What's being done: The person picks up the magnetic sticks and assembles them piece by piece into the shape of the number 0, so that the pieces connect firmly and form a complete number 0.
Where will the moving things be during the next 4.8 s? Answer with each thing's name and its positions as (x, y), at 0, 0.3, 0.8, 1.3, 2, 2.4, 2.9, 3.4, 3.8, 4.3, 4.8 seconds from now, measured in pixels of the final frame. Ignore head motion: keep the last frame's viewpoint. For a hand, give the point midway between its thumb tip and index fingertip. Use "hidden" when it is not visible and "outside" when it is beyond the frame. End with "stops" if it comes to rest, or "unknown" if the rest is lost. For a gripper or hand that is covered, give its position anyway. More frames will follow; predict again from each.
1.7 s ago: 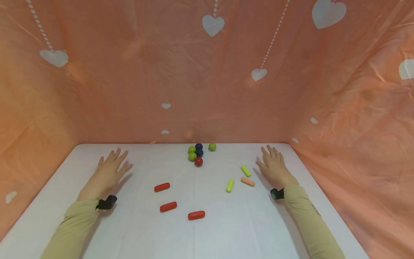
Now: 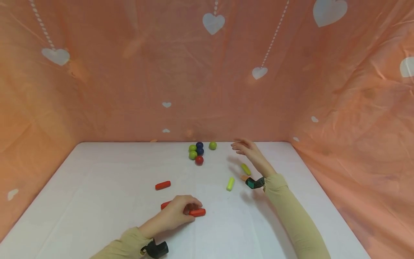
red magnetic stick: (197, 213) (197, 210) (192, 198) (190, 196) (188, 188) (188, 176) (190, 172) (193, 172) (196, 173) stops
green magnetic ball: (213, 145) (213, 145) (213, 145) (209, 146) (216, 143) (216, 150) (212, 168) (208, 171) stops
left hand: (197, 213) (197, 211) (190, 200) (188, 198) (187, 189) (186, 178) (188, 174) (191, 173) (192, 173) (191, 171) (189, 164)
right hand: (232, 142) (222, 141) (211, 146) (204, 146) (211, 142) (213, 148) (208, 168) (204, 172) stops

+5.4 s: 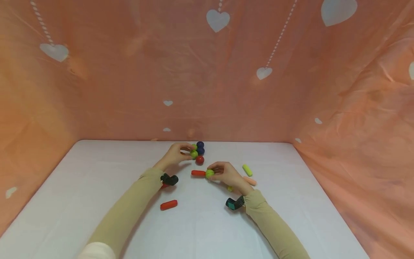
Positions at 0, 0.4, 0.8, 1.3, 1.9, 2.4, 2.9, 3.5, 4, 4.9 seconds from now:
green magnetic ball: (194, 155) (194, 155) (193, 155) (186, 157) (181, 170) (186, 172) stops
left hand: (192, 153) (193, 154) (192, 156) (186, 157) (181, 169) (185, 171) (186, 170) (178, 168) (165, 185) (171, 206)

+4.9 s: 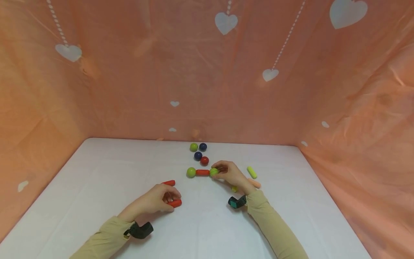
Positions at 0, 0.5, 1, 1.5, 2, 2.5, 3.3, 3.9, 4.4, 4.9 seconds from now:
red magnetic stick: (174, 204) (185, 194) (188, 192) (190, 187) stops
left hand: (175, 205) (185, 195) (187, 189) (189, 185) stops
right hand: (210, 172) (209, 172) (210, 173) (210, 173) (210, 173) (210, 173) (209, 173) (206, 158) stops

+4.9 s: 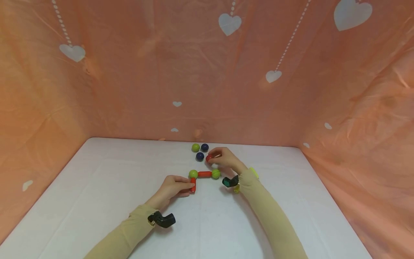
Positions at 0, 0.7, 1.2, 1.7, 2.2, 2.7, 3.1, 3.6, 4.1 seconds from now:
red magnetic ball: (210, 160) (208, 181) (203, 193) (200, 193) (196, 196) (195, 196) stops
right hand: (206, 159) (205, 180) (201, 192) (197, 193) (195, 195) stops

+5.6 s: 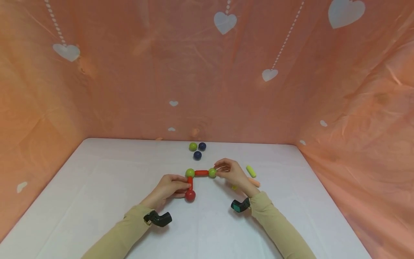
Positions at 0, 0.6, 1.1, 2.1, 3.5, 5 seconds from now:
peach magnetic stick: (254, 183) (253, 182) (252, 181) (252, 182) (198, 203) (194, 206)
right hand: (213, 169) (240, 172) (249, 179) (247, 180) (195, 200) (193, 206)

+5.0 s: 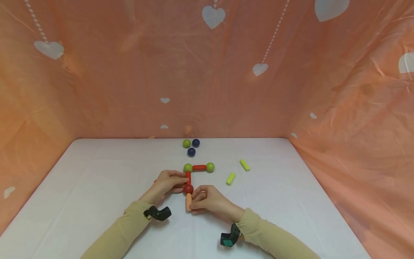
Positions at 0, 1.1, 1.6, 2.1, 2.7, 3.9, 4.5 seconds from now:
dark blue magnetic ball: (191, 152) (191, 152) (191, 152) (191, 152) (191, 152) (186, 152) (171, 178)
left hand: (185, 178) (185, 182) (182, 178) (161, 155) (182, 144) (186, 150) (170, 177)
right hand: (188, 203) (209, 166) (206, 165) stops

